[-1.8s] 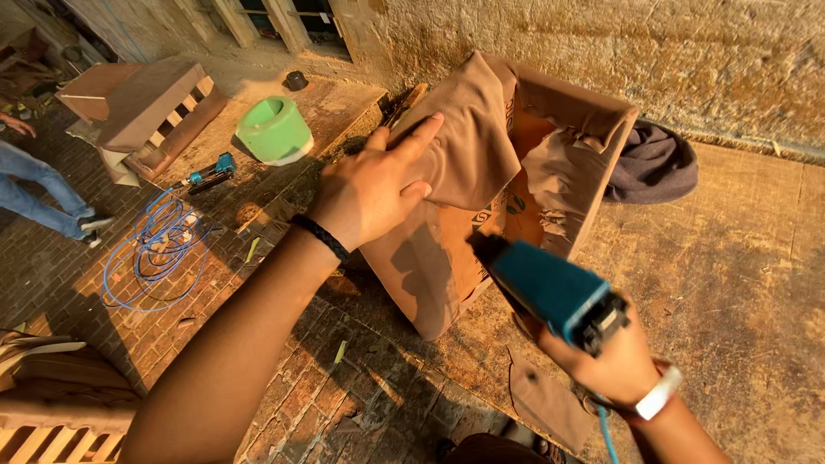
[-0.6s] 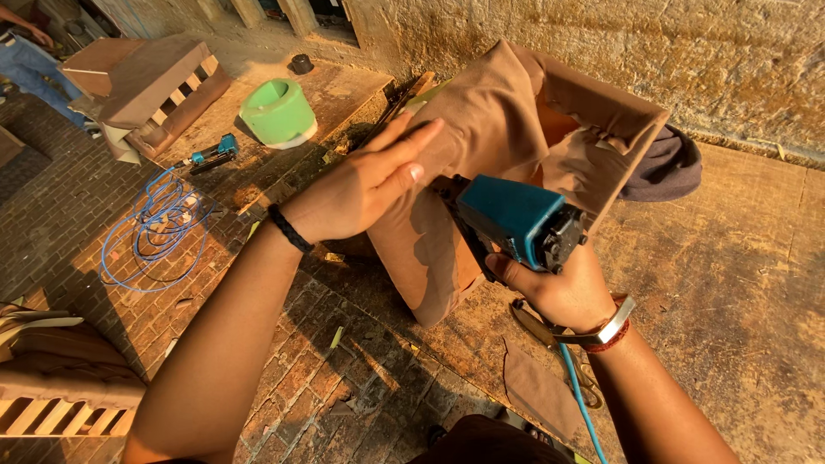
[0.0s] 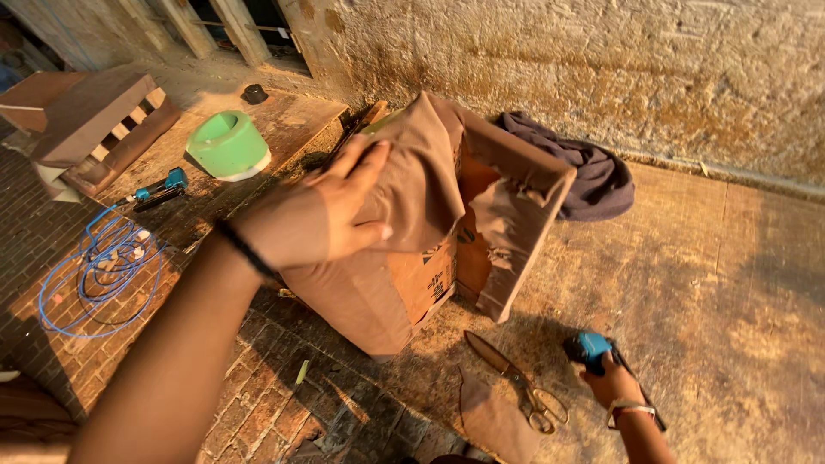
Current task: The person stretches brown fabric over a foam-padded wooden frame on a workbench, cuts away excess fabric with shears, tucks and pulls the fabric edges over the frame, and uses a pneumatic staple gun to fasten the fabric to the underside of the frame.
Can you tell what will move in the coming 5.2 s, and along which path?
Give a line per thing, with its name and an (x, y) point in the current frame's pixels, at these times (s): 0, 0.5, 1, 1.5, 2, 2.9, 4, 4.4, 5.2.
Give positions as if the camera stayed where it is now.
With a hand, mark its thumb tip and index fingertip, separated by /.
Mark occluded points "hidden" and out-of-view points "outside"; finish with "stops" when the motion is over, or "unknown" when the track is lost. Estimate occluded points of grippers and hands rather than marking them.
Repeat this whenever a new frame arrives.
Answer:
brown fabric-covered wooden frame: (432, 222) (445, 250) (466, 288) (480, 293) (485, 292) (488, 291) (481, 280) (481, 292) (477, 292)
blue pneumatic staple gun: (599, 361) (570, 254) stops
left hand: (379, 232)/(374, 141) (450, 250)/(470, 121) (462, 213)/(498, 221) (478, 231)/(504, 230) (462, 212)/(476, 215) (489, 195)/(512, 214) (480, 206)/(523, 198) (502, 213)/(534, 197) (542, 213)/(577, 180)
right hand: (573, 368)/(600, 347) (513, 263)/(476, 264) (509, 299)/(520, 290) (571, 329)/(617, 346) (523, 358)/(578, 323) (555, 343)/(527, 318) (516, 359)/(564, 244) (568, 314)/(595, 264) (547, 275)/(520, 285)

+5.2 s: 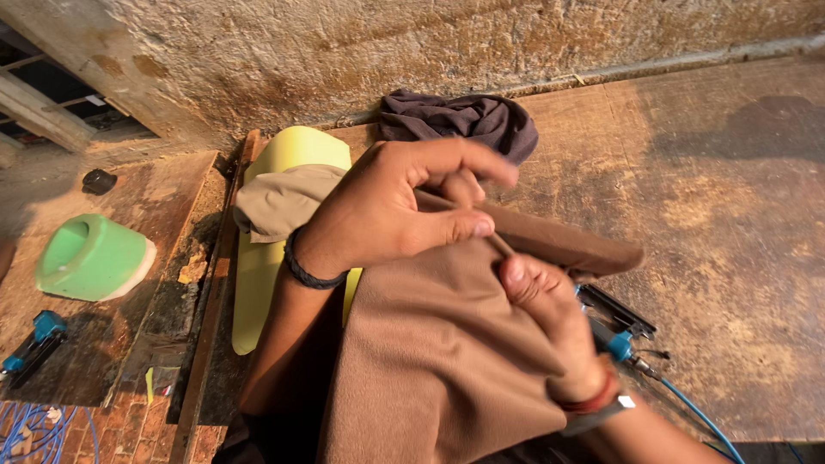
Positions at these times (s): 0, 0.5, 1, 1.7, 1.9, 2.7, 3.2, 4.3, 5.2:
brown fabric-covered wooden frame: (458, 329) (351, 265) (336, 264) (402, 311) (434, 323) (467, 318) (441, 312) (354, 259) (340, 254)
left hand: (490, 221)/(510, 171) (303, 149)/(325, 137) (316, 144)/(271, 105) (358, 174)/(372, 171) (388, 206)/(406, 193) (443, 203)/(419, 208) (434, 172)/(475, 164) (410, 279)/(364, 266) (358, 201)/(380, 239)
right hand: (514, 267)/(492, 289) (389, 211)/(357, 215) (368, 209)/(364, 235) (433, 261)/(446, 290) (467, 287)/(442, 289) (529, 311)/(506, 315) (462, 300)/(437, 297) (386, 225)/(389, 254) (461, 318)/(455, 323)

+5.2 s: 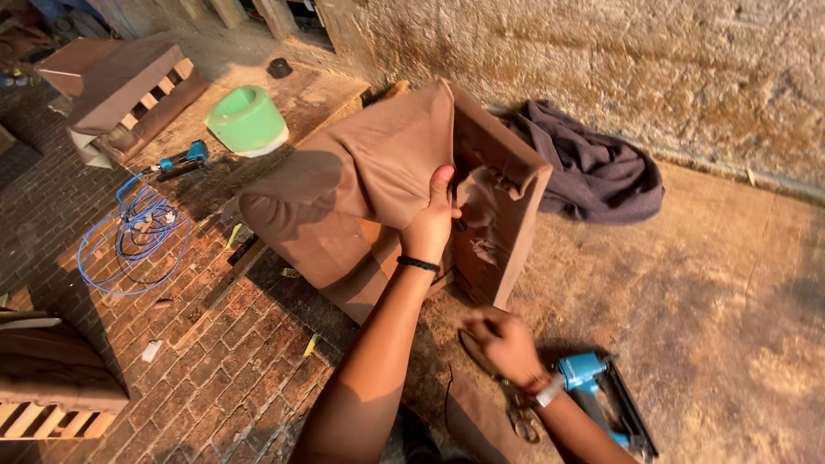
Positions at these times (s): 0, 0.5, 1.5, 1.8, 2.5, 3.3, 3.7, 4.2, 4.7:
brown fabric-covered wooden frame: (406, 206) (389, 196) (440, 246) (434, 234) (411, 206) (437, 246) (429, 231) (417, 194) (426, 196)
blue pneumatic staple gun: (596, 389) (592, 382) (544, 285) (529, 262) (555, 322) (565, 359) stops
left hand: (444, 171)/(446, 213) (446, 180)/(462, 227) (479, 235)/(479, 235) (485, 227)/(486, 228) (440, 191)/(449, 226) (399, 311)/(389, 276) (374, 258)/(362, 178) (333, 146)/(365, 129) (382, 172)/(400, 103)
right hand: (475, 322)/(468, 323) (579, 397)/(610, 385) (516, 304)/(523, 274) (506, 290)/(517, 261) (545, 349)/(557, 334) (484, 328)/(440, 287) (387, 259)/(384, 215) (407, 229)/(434, 182) (393, 225)/(424, 191)

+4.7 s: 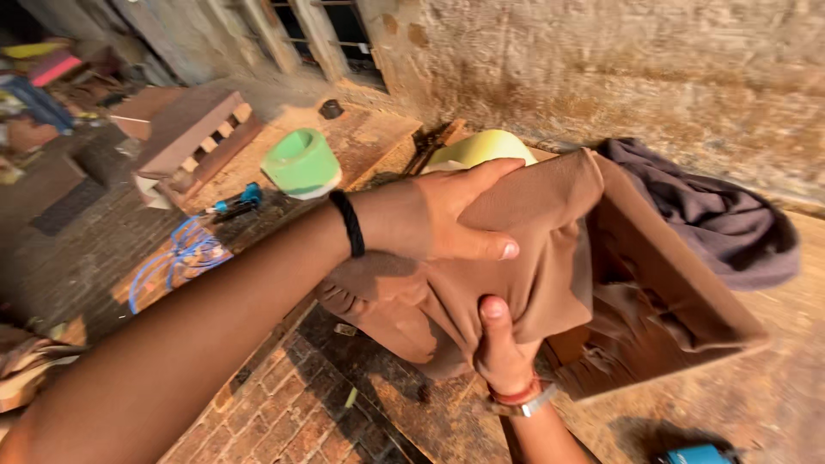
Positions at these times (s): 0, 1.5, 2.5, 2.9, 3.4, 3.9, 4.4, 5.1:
brown fabric-covered wooden frame: (541, 277) (538, 243) (501, 234) (489, 233) (520, 259) (522, 263) (521, 259) (535, 249)
blue pneumatic staple gun: (696, 455) (696, 455) (696, 455) outside (681, 462) (639, 316) (585, 317) (538, 316)
left hand: (499, 256)/(508, 163) (513, 247)/(507, 250) (506, 222)/(494, 252) (507, 236)/(505, 275) (523, 264)/(526, 299) (528, 277)/(511, 322) (520, 273)/(517, 303) (519, 276)/(520, 293)
right hand: (494, 309)/(526, 262) (523, 246)/(534, 211) (609, 395)/(611, 392) outside outside (601, 344)/(622, 305) (567, 361)/(591, 304) (542, 368)/(561, 352)

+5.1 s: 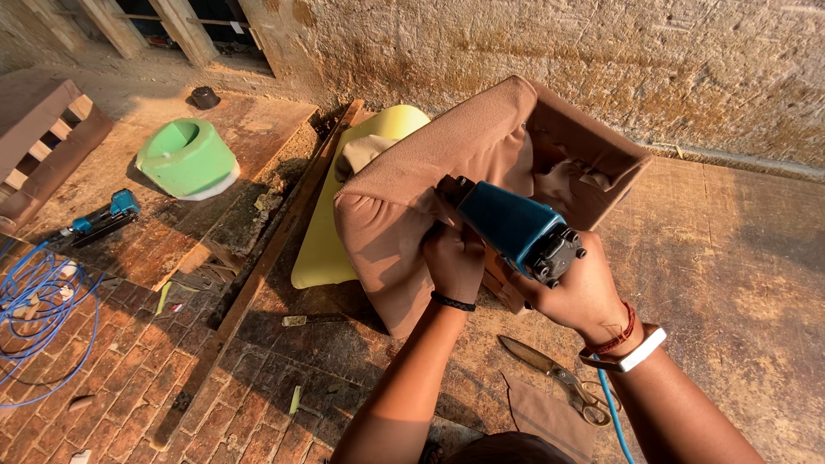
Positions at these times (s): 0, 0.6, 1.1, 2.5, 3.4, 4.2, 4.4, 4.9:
brown fabric-covered wooden frame: (477, 193) (479, 199) (506, 209) (504, 316) (478, 390) (477, 337) (477, 323) (480, 279)
blue pneumatic staple gun: (512, 229) (544, 235) (649, 311) hidden (766, 397) stops
left hand: (468, 219)/(471, 233) (474, 207)/(473, 216) (502, 232)/(488, 271) (476, 358)/(473, 345) (472, 404)/(474, 402) (463, 358)/(465, 352) (465, 345)/(465, 339) (481, 305)/(476, 295)
right hand: (515, 274)/(525, 258) (529, 270)/(540, 226) (623, 340)/(637, 312) (596, 231)/(552, 215) (569, 325)/(551, 323) (563, 255)/(535, 254) (556, 239)/(543, 237) (620, 304)/(607, 241)

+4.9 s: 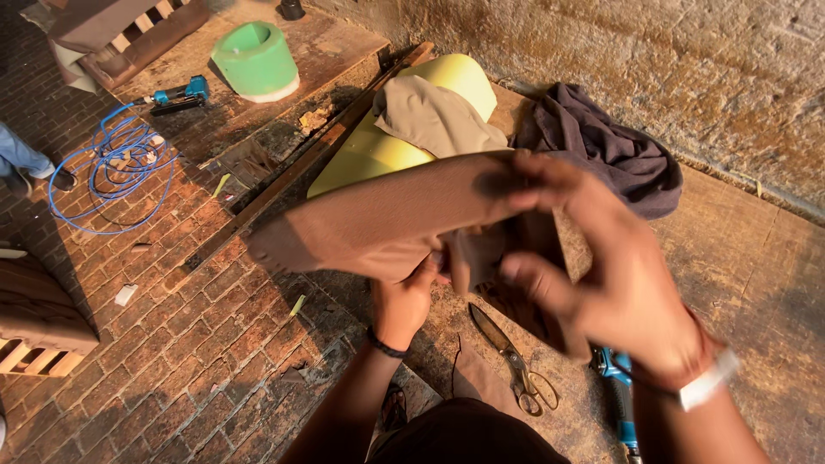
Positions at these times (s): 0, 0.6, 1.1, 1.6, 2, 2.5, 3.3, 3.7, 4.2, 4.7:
brown fabric-covered wooden frame: (445, 232) (485, 189) (512, 180) (502, 175) (502, 179) (521, 189) (627, 379) (581, 405) (550, 371) (490, 286)
left hand: (436, 255)/(437, 246) (337, 218)/(311, 158) (436, 237)/(429, 186) (395, 239)/(390, 179) (393, 233)/(408, 194) (365, 264)/(411, 180) (508, 284)/(501, 248) (484, 285)/(456, 248) (406, 252)/(410, 253) (312, 228)/(335, 215)
right hand: (516, 270)/(523, 205) (607, 183)/(588, 153) (448, 244)/(429, 165) (429, 224)/(410, 154) (437, 240)/(424, 181) (494, 219)/(456, 197) (812, 411)/(822, 372) outside/(821, 457) (778, 454)/(774, 436) (643, 384)/(664, 344)

